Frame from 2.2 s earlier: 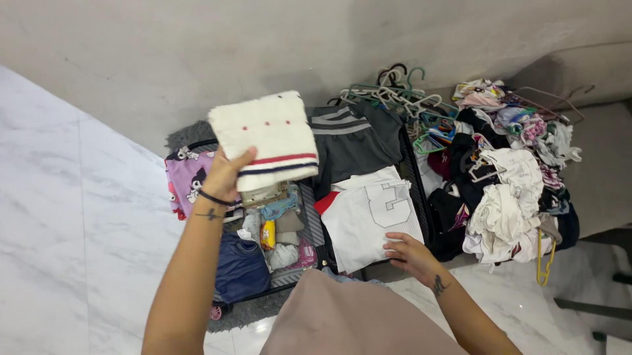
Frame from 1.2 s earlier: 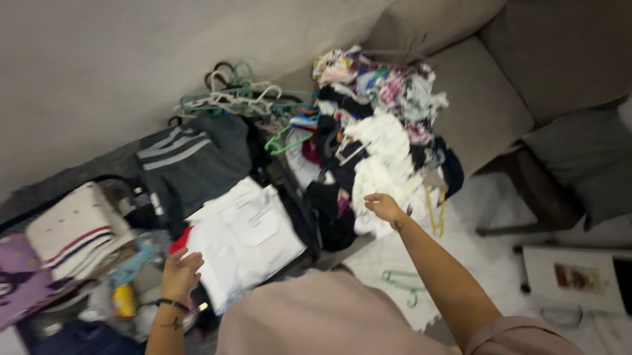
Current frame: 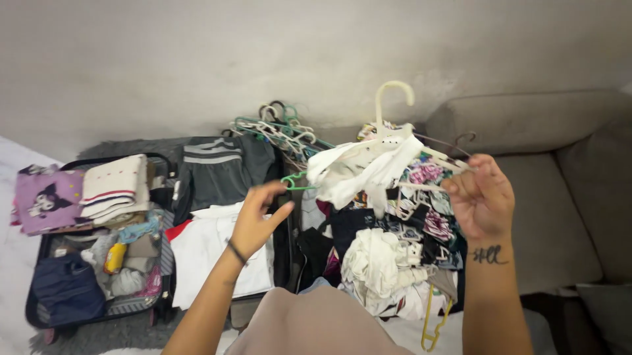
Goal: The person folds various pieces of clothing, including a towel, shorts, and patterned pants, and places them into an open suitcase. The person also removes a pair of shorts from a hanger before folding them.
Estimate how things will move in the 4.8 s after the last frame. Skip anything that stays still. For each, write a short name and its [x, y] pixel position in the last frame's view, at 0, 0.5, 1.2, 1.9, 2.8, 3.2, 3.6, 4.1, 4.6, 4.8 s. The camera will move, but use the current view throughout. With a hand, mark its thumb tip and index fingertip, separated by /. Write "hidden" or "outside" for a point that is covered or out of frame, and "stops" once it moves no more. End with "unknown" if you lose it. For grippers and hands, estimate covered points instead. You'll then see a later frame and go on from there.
white garment with black word print: [360, 170] [197, 222] [183, 277] [198, 285] [189, 243] [164, 198] [170, 183] [157, 208] [172, 229] [183, 233]
white plastic hanger: [393, 146] [230, 190] outside [254, 167] [246, 143] stops
left hand: [287, 211]/[279, 189] [102, 194]/[114, 194] [79, 258]/[87, 262] [162, 282]/[160, 280] [90, 214]/[95, 209] [1, 156]/[13, 154] [7, 186]/[12, 158] [32, 222]/[32, 197] [91, 235]/[103, 240] [102, 243]/[109, 242]
right hand: [483, 169]/[470, 166] [295, 203]/[285, 203] [180, 289]/[179, 283] [292, 180]/[291, 182] [172, 216]/[169, 223] [174, 206]/[175, 198] [158, 136]/[151, 119] [80, 190]/[84, 184] [71, 231]/[77, 223] [98, 234]/[106, 233]

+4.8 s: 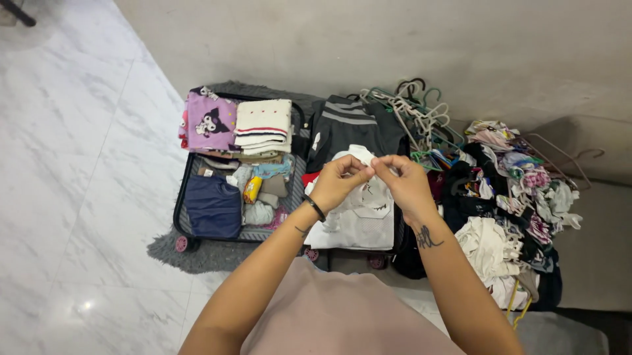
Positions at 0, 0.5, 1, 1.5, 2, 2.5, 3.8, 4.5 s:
white garment with black word print: [367, 185] [380, 202] [385, 209] [370, 222] [362, 200] [355, 162] [393, 106] [385, 121]
left hand: [372, 173]/[366, 175] [387, 187]/[382, 185] [384, 184]/[397, 193] [354, 207]/[357, 209] [348, 172]/[336, 159] [326, 133]/[341, 139] [314, 76]/[298, 79] [328, 69]/[312, 70]
right hand: [375, 165]/[373, 166] [395, 181]/[383, 190] [400, 198]/[397, 196] [382, 212]/[382, 210] [369, 182]/[371, 177] [360, 146]/[360, 140] [483, 99]/[490, 93] [449, 81]/[457, 83]

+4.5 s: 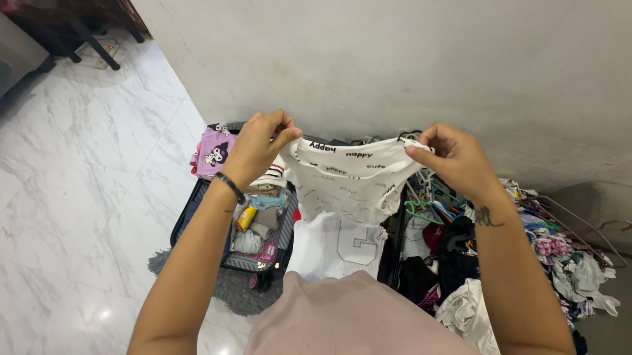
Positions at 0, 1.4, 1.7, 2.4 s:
white garment with black word print: [351, 179] hidden [367, 190] [365, 176]

